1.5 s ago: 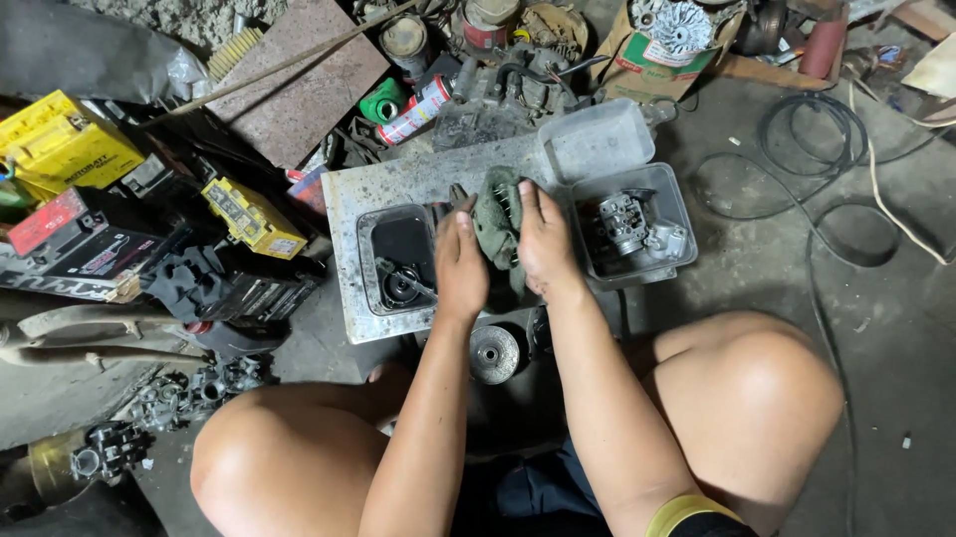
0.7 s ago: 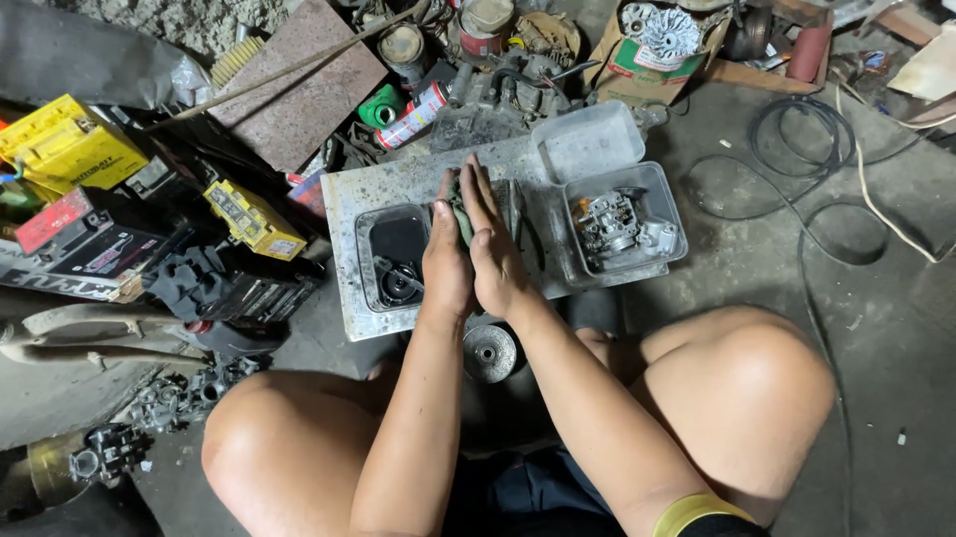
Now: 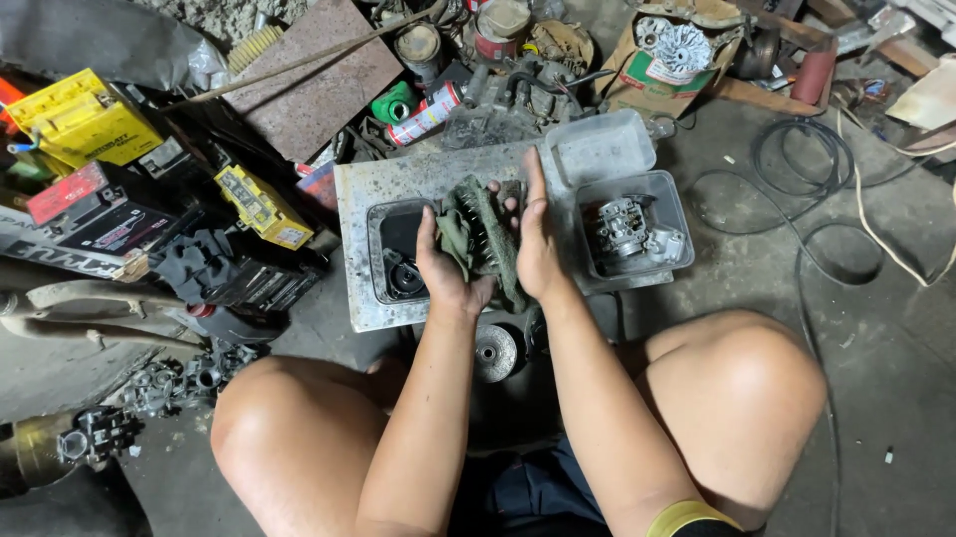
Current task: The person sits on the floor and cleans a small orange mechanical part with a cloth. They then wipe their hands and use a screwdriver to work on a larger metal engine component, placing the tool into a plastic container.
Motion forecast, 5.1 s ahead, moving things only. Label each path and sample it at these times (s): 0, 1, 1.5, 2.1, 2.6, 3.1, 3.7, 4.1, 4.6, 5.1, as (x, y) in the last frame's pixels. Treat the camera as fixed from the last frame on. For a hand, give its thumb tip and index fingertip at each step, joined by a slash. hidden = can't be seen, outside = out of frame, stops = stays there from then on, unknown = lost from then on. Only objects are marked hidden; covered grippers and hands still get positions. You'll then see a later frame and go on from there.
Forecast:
green cloth rag: (484, 239) (457, 237) (472, 249) (446, 205) (468, 212) (481, 217) (484, 207) (469, 214) (468, 212) (476, 219)
metal coil spring: (481, 236) hidden hidden hidden hidden hidden hidden (473, 217) (474, 222) (506, 210)
left hand: (424, 195)/(467, 182) (409, 198)/(430, 201) (402, 198)/(414, 184) (435, 194)/(438, 168) (453, 202)/(455, 180) (457, 196)/(459, 179) (468, 199)/(466, 190) (425, 199)/(455, 192) (428, 196)/(441, 187) (427, 191)/(432, 189)
right hand: (545, 198)/(536, 151) (482, 270)/(481, 240) (489, 232)/(490, 225) (458, 235)/(451, 168) (478, 225)/(464, 188) (485, 212)/(470, 207) (489, 198)/(475, 190) (503, 190)/(493, 168) (476, 208)/(486, 182) (505, 187)/(497, 178)

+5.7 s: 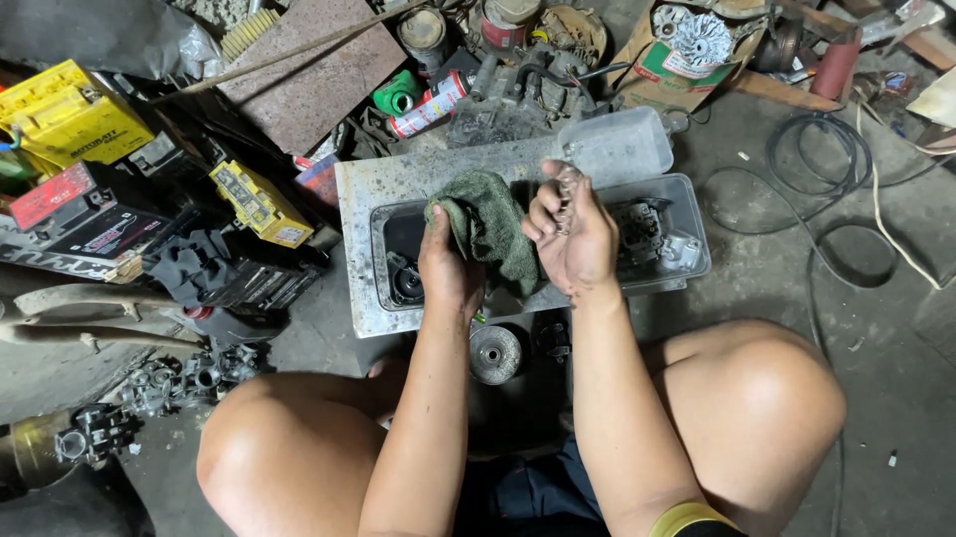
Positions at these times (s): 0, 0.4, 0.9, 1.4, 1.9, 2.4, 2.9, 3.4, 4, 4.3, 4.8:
green cloth rag: (490, 227) (488, 227) (493, 232) (500, 237) (507, 241) (518, 250) (500, 229) (483, 223) (510, 241) (514, 245) (523, 253)
metal coil spring: (566, 200) (526, 209) (523, 195) (526, 192) (541, 184) (559, 179) (498, 210) (554, 204) (614, 197) (647, 188) (639, 193)
left hand: (434, 189)/(431, 194) (449, 200)/(447, 194) (449, 201)/(460, 195) (455, 195)/(461, 195) (523, 239)/(509, 227) (502, 222)/(504, 224) (491, 208)/(500, 213) (484, 211)/(474, 199) (466, 213)/(439, 213) (484, 201)/(452, 201) (516, 233)/(494, 198)
right hand: (590, 175)/(548, 163) (533, 193)/(516, 184) (506, 215)/(521, 186) (506, 206)/(525, 187) (528, 194)/(537, 168) (567, 177)/(561, 152) (502, 219)/(497, 205) (495, 265)/(506, 221) (597, 204)/(608, 192) (630, 191)/(644, 178) (610, 190)/(633, 168)

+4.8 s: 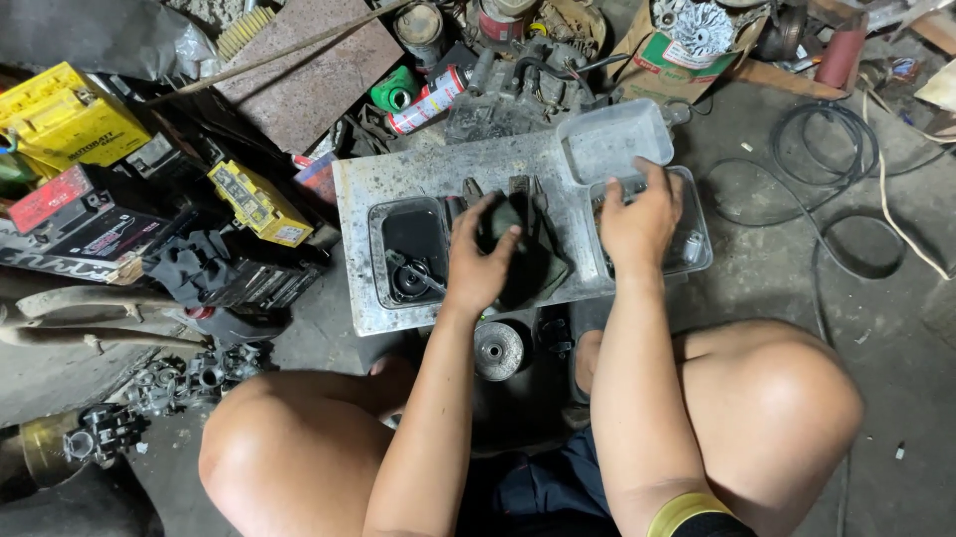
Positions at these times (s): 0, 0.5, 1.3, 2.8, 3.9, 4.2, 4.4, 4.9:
green cloth rag: (523, 251) (497, 250) stops
green-handled cleaning brush: (426, 279) (426, 279) (455, 300) (452, 242) (446, 270) (447, 271) (449, 273) (462, 272)
left hand: (517, 231)/(494, 195) (439, 225)/(424, 218) (444, 249)/(438, 237) (414, 242)/(397, 227) (399, 227)/(408, 236) (417, 236)/(403, 235) (430, 248)/(412, 238) (428, 238)/(424, 255)
right hand: (612, 185)/(635, 163) (493, 275)/(506, 271) (464, 297)/(469, 290) (488, 237)/(484, 237) (468, 278)/(471, 274) (464, 281)/(471, 275) (463, 275)/(472, 272) (493, 261)/(488, 253)

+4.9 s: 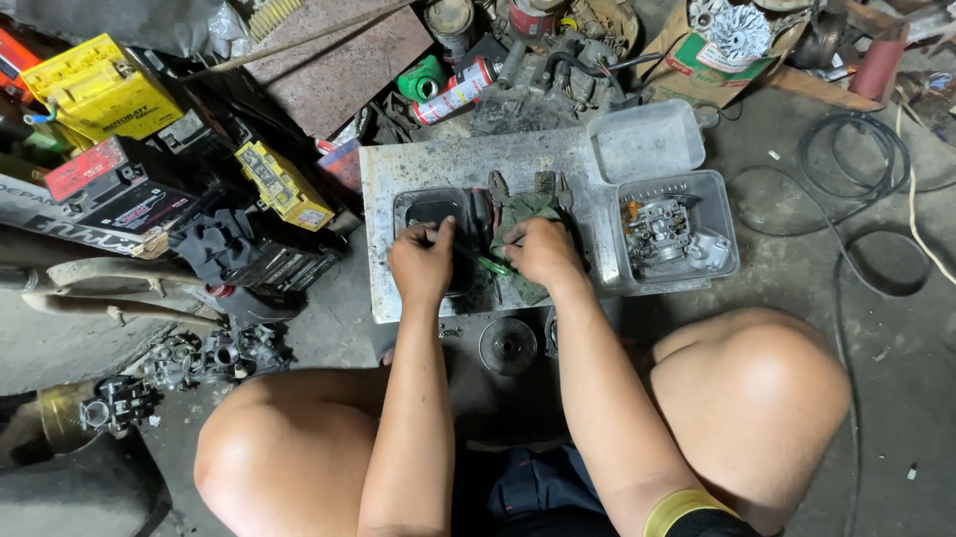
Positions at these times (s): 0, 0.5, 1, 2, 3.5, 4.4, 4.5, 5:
red and black screwdriver: (480, 213) (480, 213) (480, 213) (491, 197) (444, 195) (608, 173) (616, 178) (672, 197)
metal carburetor body: (659, 231) (659, 231) (659, 231) (659, 231) (659, 231) (659, 231) (659, 231) (648, 215)
green-handled cleaning brush: (481, 260) (465, 226) stops
left hand: (450, 224)/(444, 241) (439, 219)/(434, 225) (447, 221)/(439, 228) (450, 215)/(450, 219) (461, 201)/(458, 209) (503, 212)/(496, 228) (497, 210)/(497, 221) (502, 210)/(500, 220)
right hand: (512, 251)/(508, 242) (491, 258)/(502, 253) (500, 257)/(508, 255) (507, 224)/(511, 232) (537, 214)/(544, 207) (572, 183)/(599, 172) (588, 191)/(610, 191) (633, 231)/(684, 213)

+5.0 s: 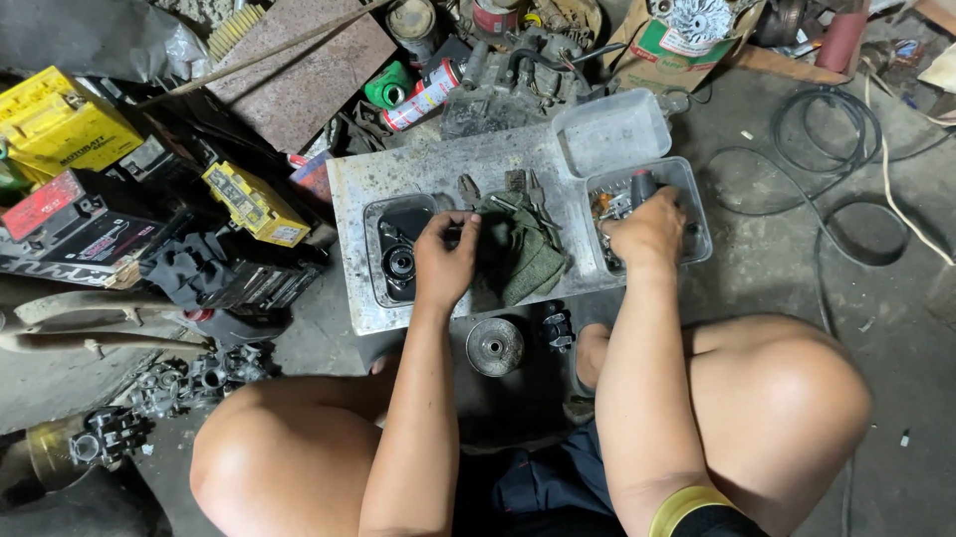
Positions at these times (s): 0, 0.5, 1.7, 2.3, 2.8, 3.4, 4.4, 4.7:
red and black screwdriver: (642, 189) (659, 180) (611, 192) (595, 200) (590, 197) (619, 185) (602, 202) (607, 194)
metal carburetor body: (620, 209) (625, 207) (535, 218) (522, 231) (515, 234) (519, 235) stops
left hand: (472, 215)/(472, 226) (479, 219)/(479, 225) (508, 259)/(506, 242) (513, 246)/(500, 219) (475, 207)/(486, 193) (463, 228)/(505, 170) (499, 240)/(505, 182) (510, 237)/(508, 181)
right hand: (607, 225)/(656, 204) (613, 213)/(668, 193) (525, 229)/(603, 192) (512, 240)/(589, 201) (508, 228)/(584, 205) (575, 190)/(593, 190) (572, 221)/(592, 201) (573, 217)/(592, 200)

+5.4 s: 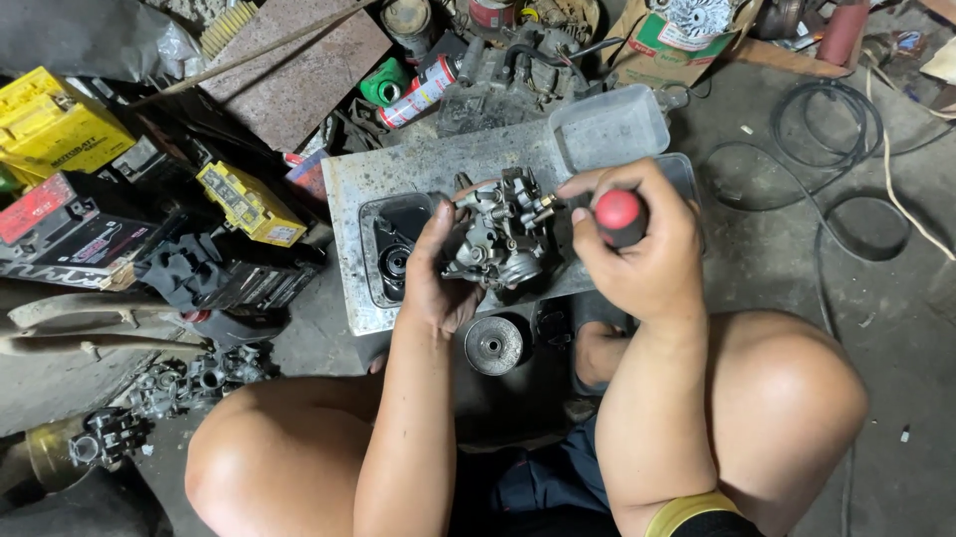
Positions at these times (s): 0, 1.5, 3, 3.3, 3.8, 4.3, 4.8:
red and black screwdriver: (620, 218) (500, 232) (545, 193) (525, 198) (527, 203) (534, 194) (524, 197)
metal carburetor body: (500, 228) (394, 231) (409, 237) (436, 258) (451, 255) (392, 253) (386, 252)
left hand: (441, 203)/(479, 182) (325, 216)/(391, 166) (359, 240)/(399, 189) (391, 259)/(451, 180) (403, 266)/(469, 181) (326, 262)/(415, 148) (326, 259)/(398, 155)
right hand: (578, 208)/(598, 215) (521, 237)/(536, 219) (534, 189)/(534, 186) (502, 207)/(496, 196) (502, 214)/(490, 201) (595, 150)/(585, 161) (581, 163)/(567, 174)

